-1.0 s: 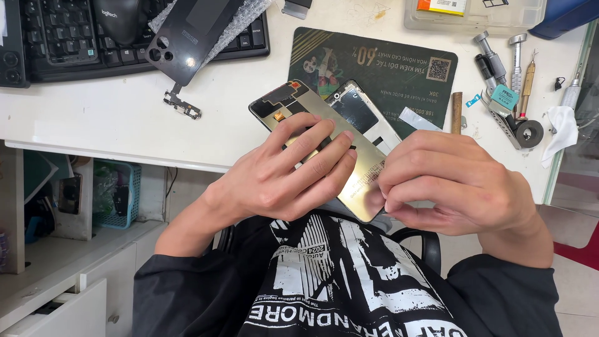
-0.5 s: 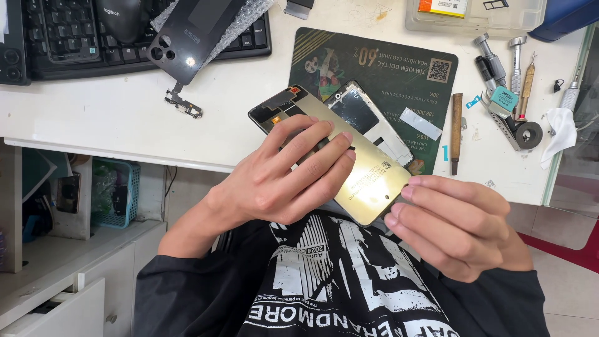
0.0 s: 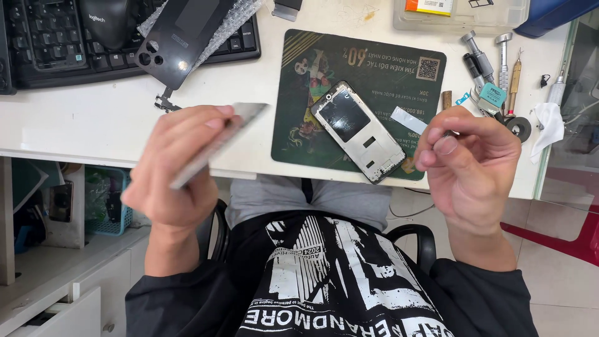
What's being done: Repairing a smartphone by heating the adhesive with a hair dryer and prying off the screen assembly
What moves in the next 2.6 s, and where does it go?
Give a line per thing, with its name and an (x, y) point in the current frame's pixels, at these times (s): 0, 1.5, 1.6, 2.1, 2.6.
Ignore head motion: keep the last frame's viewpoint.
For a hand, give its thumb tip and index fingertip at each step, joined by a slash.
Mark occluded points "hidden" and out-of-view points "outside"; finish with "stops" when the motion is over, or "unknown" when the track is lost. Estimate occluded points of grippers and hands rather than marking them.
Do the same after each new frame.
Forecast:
phone screen assembly with gold backing: (219, 145) (114, 123) (118, 123) stops
small black phone part: (449, 134) (393, 149) (390, 152) (389, 157) (374, 160)
left hand: (210, 144)/(215, 127) (124, 106)/(112, 114) (126, 105)/(119, 97) (158, 102)/(155, 91) (356, 160)/(369, 151)
right hand: (442, 143)/(453, 122) (404, 141)/(395, 144) (404, 143)/(393, 144) (405, 150)/(391, 151) (382, 152)/(372, 153)

